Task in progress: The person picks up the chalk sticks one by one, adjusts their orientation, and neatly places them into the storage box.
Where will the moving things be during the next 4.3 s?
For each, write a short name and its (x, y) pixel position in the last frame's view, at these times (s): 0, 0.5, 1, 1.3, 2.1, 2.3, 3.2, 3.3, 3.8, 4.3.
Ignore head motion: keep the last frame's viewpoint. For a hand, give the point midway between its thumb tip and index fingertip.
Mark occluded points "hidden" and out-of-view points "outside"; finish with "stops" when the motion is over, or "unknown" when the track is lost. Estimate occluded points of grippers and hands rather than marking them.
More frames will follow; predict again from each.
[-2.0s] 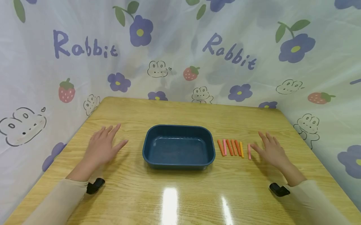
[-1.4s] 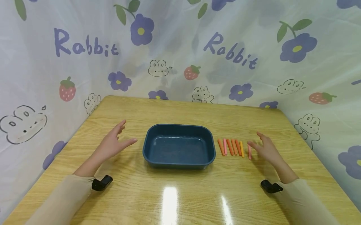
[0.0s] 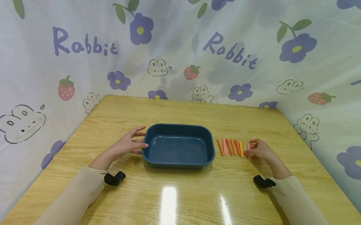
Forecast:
pink chalk stick: (249, 151) (249, 151) (246, 145) (243, 139) (228, 133) (225, 131) (206, 126) (204, 126) (191, 128) (180, 131)
right hand: (242, 148) (243, 149) (242, 141) (239, 136) (225, 129) (220, 128) (202, 123) (199, 123) (184, 126) (172, 130)

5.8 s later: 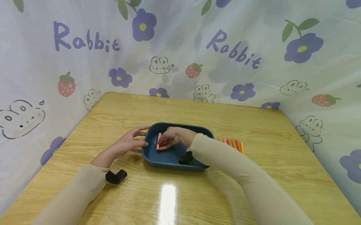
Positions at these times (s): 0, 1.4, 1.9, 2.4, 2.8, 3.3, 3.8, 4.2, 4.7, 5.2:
yellow chalk stick: (245, 154) (245, 154) (245, 154) (245, 154) (245, 154) (245, 154) (245, 154) (244, 150) (243, 149) (235, 141)
right hand: (152, 142) (175, 132) (195, 131) (210, 135) (220, 139) (230, 142) (238, 143) (237, 147) (236, 145) (229, 137)

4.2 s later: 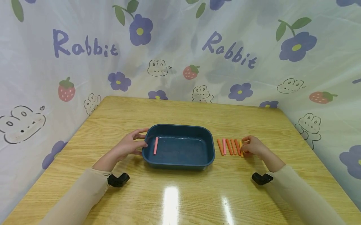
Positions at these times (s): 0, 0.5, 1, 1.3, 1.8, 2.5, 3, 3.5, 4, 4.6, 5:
yellow chalk stick: (241, 149) (240, 147) (232, 139) (225, 137) (214, 135) (206, 129) (195, 129) (184, 130) (175, 134) (164, 140) (161, 143)
right hand: (236, 146) (234, 145) (227, 137) (221, 134) (211, 131) (202, 126) (190, 127) (178, 128) (168, 133) (157, 140) (155, 143)

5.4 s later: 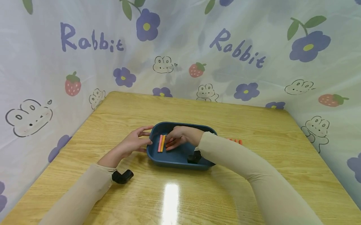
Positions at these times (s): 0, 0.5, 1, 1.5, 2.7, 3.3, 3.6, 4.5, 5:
orange chalk stick: (240, 142) (240, 142) (240, 142) (240, 142) (240, 142) (240, 142) (240, 142) (247, 151) (243, 147)
right hand: (160, 139) (161, 131) (169, 128) (187, 130) (227, 137) (234, 139) (235, 142) (235, 145) (234, 141)

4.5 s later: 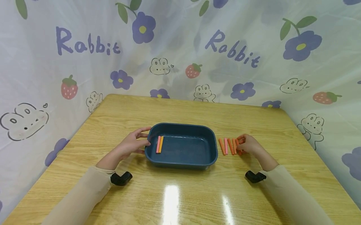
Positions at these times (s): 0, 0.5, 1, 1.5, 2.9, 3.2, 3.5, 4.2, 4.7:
orange chalk stick: (239, 147) (237, 144) (231, 137) (223, 132) (191, 128) (183, 130) (177, 130) (169, 136) (166, 141)
right hand: (232, 144) (231, 140) (227, 133) (218, 129) (186, 125) (177, 127) (170, 128) (162, 136) (158, 142)

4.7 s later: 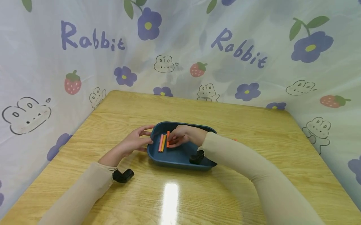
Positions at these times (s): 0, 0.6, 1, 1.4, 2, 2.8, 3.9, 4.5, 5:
right hand: (161, 139) (161, 139) (164, 130) (173, 125) (191, 129) (216, 138) (232, 142) (232, 145) (232, 142)

